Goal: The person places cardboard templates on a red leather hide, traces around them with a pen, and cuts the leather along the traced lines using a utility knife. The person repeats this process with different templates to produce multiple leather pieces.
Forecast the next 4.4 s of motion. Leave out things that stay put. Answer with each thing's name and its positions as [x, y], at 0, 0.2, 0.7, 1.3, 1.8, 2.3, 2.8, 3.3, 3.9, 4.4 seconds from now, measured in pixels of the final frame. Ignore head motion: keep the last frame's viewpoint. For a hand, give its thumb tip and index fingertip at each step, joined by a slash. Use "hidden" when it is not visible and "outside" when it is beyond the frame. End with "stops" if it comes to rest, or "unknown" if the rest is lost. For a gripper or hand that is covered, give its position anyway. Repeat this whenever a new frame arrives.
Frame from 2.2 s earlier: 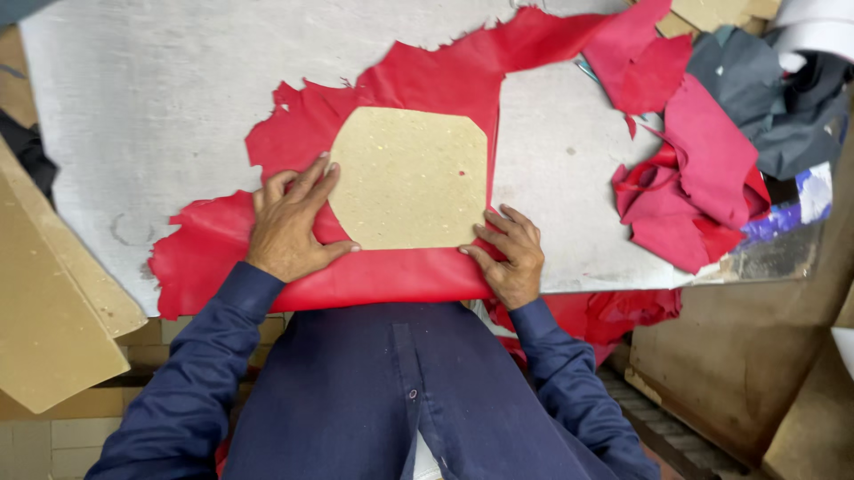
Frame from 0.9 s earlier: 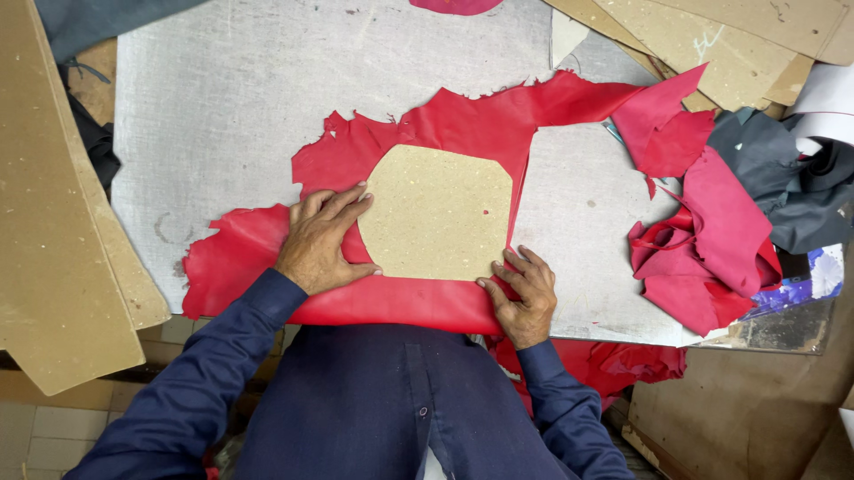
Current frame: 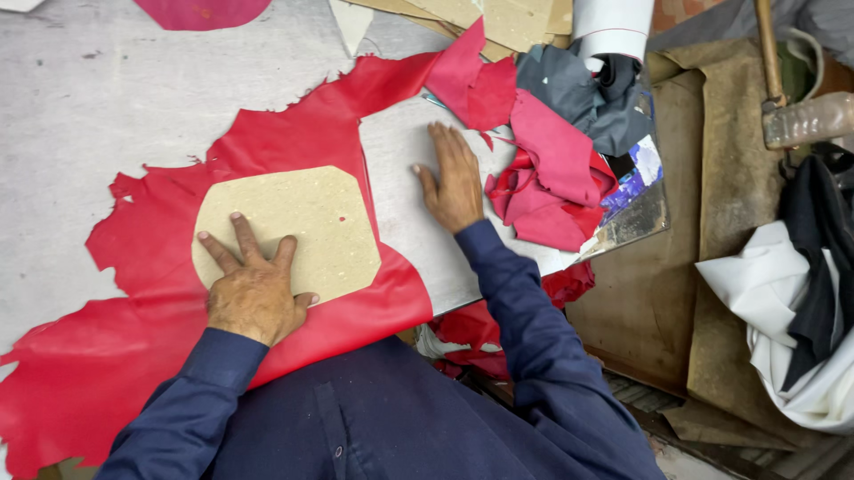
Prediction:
teal utility knife: [434, 99] [434, 99] [451, 133] [421, 188] [260, 174] [295, 175] [328, 176] [359, 177] [386, 202] [374, 229]
left hand: [313, 302]/[292, 234] [324, 302]/[303, 227] [326, 302]/[309, 224] [331, 302]/[291, 227] [319, 298]/[267, 217] [318, 286]/[273, 203] [326, 284]/[277, 200] [332, 296]/[291, 206] [330, 302]/[289, 213] [323, 306]/[281, 216]
right hand: [415, 166]/[434, 122] [422, 118]/[452, 71] [462, 139]/[463, 125] [402, 193]/[403, 187] [244, 182]/[207, 174] [242, 172]/[214, 166] [332, 161]/[310, 155] [352, 178]/[339, 166] [379, 215]/[376, 199] [352, 236]/[349, 216]

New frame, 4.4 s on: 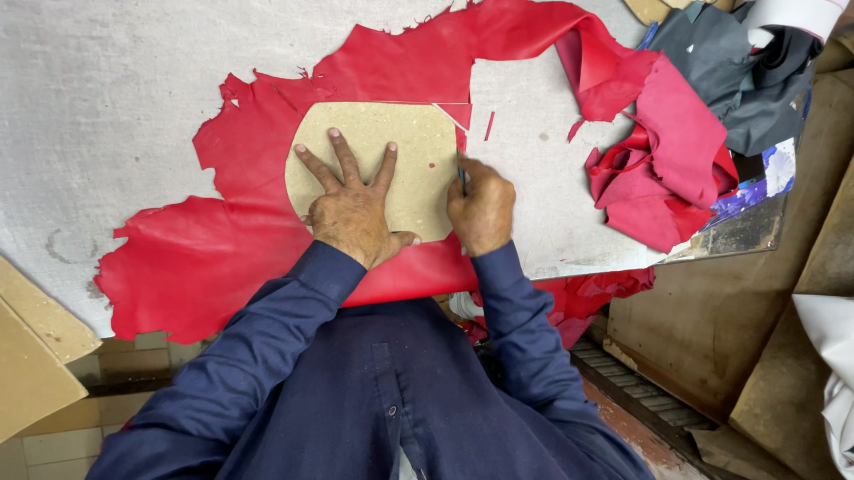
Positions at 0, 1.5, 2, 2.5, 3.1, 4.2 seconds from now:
teal utility knife: [462, 176] [418, 256] [418, 250] [329, 239] [222, 152] [223, 217]
left hand: [417, 247]/[393, 142] [339, 247]/[371, 156] [332, 219]/[369, 154] [293, 128]/[364, 147] [265, 113]/[352, 131] [275, 121]/[359, 134]
right hand: [459, 179]/[460, 156] [413, 257]/[428, 241] [406, 265]/[426, 242] [323, 246]/[324, 227] [225, 112]/[243, 92] [218, 184]/[228, 164]

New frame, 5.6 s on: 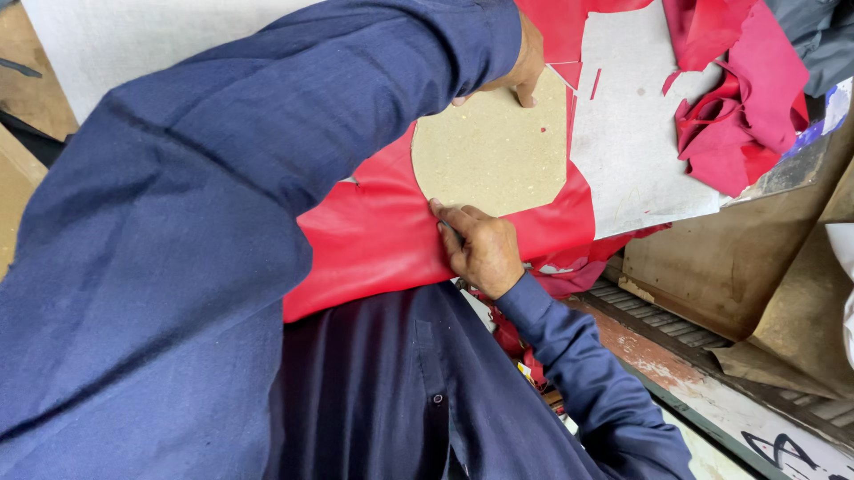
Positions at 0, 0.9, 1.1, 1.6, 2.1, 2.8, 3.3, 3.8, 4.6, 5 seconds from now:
rounded tan cardboard template: [491, 143] [491, 143] [491, 143] [491, 143] [491, 143] [491, 143] [492, 79] [294, 79] outside outside
teal utility knife: [451, 227] [516, 189] [520, 166] [696, 123] [698, 107] [687, 208] [645, 106] [615, 94] [723, 72] [748, 54]
rounded red leather piece: hidden hidden hidden hidden hidden hidden hidden [535, 67] [678, 46] [644, 76]
left hand: [463, 95]/[524, 104] [455, 43]/[525, 61] [464, 30]/[527, 36] outside/[580, 26] [555, 11]/[588, 30] [599, 145]/[610, 116] [512, 106]/[463, 34] [395, 135]/[396, 95] [485, 85]/outside outside
right hand: [443, 226]/[433, 208] [501, 205]/[476, 185] [502, 186]/[479, 161] [698, 136]/[678, 113] [669, 127]/[686, 94] [673, 228]/[667, 218] [621, 103]/[645, 63] [579, 99]/[625, 55] [688, 57]/[697, 54] [695, 49]/[718, 10]

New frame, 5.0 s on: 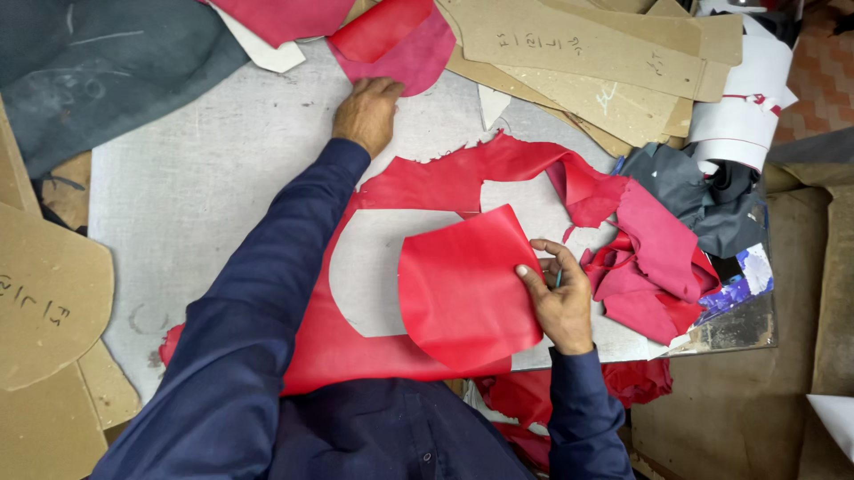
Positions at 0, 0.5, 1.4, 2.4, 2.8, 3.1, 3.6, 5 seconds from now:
teal utility knife: [558, 279] [562, 297] [543, 297] [462, 166] [460, 168] [460, 169] [457, 166] [359, 199]
rounded red leather piece: [470, 289] [483, 278] [483, 305] outside outside outside outside hidden
rounded pink-backed leather piece: [395, 43] [479, 154] [471, 292] outside outside outside outside hidden
large pink leather panels: [280, 16] [280, 16] [280, 16] [280, 16] [280, 16] outside outside hidden
left hand: [404, 100]/[411, 73] [478, 189]/[487, 181] [477, 316]/[457, 240] outside outside unknown
right hand: [518, 271]/[530, 247] [571, 254]/[546, 255] [515, 299]/[514, 288] [453, 160]/[468, 169] [453, 163]/[466, 169] [452, 163]/[465, 170] [449, 159]/[463, 168] [363, 214]/[353, 188]

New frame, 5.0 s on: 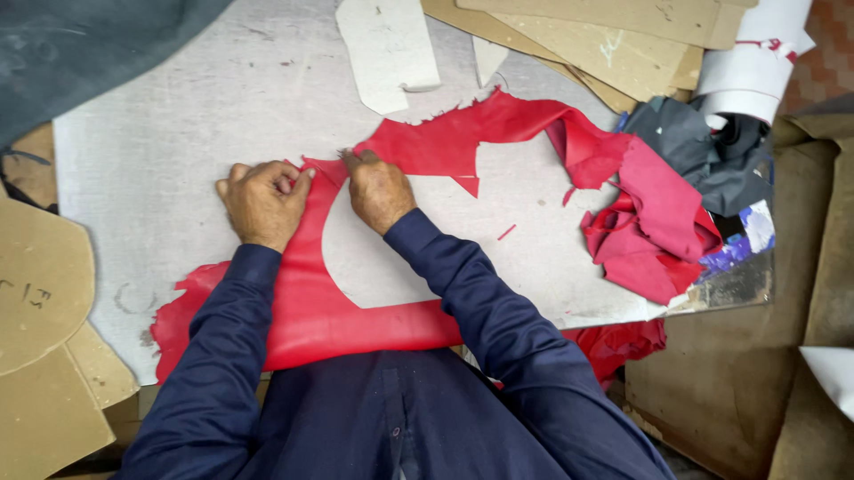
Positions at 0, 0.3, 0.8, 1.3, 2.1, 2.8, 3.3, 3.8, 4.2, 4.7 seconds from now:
teal utility knife: [350, 160] [425, 202] [607, 176] [531, 301] [563, 239] [595, 279] [542, 292] [562, 186] [563, 265] [570, 265]
large red leather hide: [294, 313] [310, 306] [352, 308] [352, 308] [352, 308] [316, 306] [367, 304] [407, 210] stops
long ragged red leather strip: [494, 117] [494, 117] [482, 118] [425, 195] [498, 221] [665, 215] stops
left hand: [319, 163]/[302, 171] [334, 154]/[319, 158] [391, 127]/[384, 127] [314, 164]/[314, 167] [524, 281]/[532, 251] [290, 287]/[236, 247] [306, 226]/[290, 230] unknown
right hand: [354, 176]/[342, 148] [448, 203]/[416, 184] [597, 167]/[603, 150] [523, 296]/[524, 278] [536, 245]/[536, 231] [580, 277]/[595, 262] [525, 287]/[531, 282] [539, 186]/[551, 179] [542, 271]/[555, 273] [543, 266]/[550, 266]

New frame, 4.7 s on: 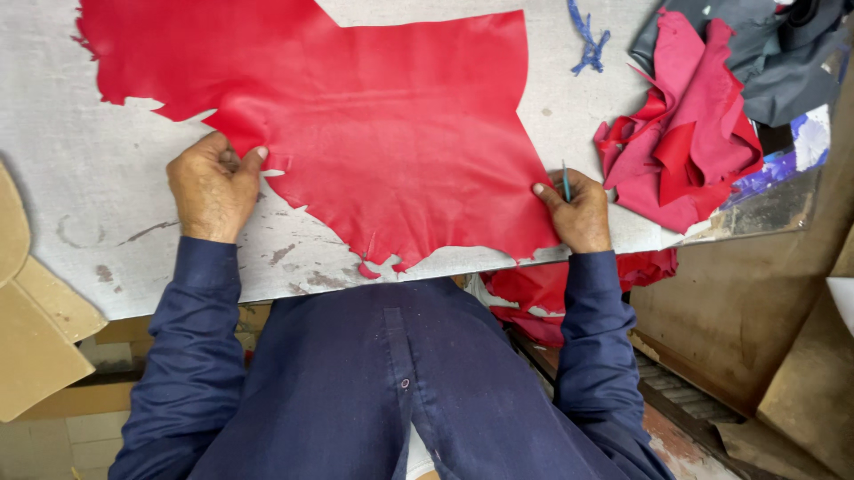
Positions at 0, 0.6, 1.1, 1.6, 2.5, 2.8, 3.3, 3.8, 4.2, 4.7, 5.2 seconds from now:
teal utility knife: [566, 184] [565, 184] [544, 189] [555, 151] stops
large red leather hide: [367, 120] [357, 121] [339, 111] [323, 119] [325, 102] [325, 102] [313, 97] [308, 146] [297, 179] [275, 172] [311, 90]
left hand: [261, 151]/[236, 171] [286, 159]/[252, 122] [273, 150]/[210, 78] [294, 186]/[232, 114] [408, 236]/[421, 171] [399, 143]/[378, 56] [339, 247]/[332, 175] [337, 278]/[336, 265] [327, 304]/[328, 293] [272, 329]/[278, 319] [138, 119]/[77, 71]
right hand: [536, 186]/[544, 186] [537, 178]/[545, 192] [513, 188]/[515, 194] [483, 159]/[525, 109] [427, 231]/[493, 163] [432, 232]/[498, 169] [476, 194]/[499, 173] [502, 239]/[499, 225] [461, 250]/[458, 218] [271, 47]/outside [548, 19]/outside

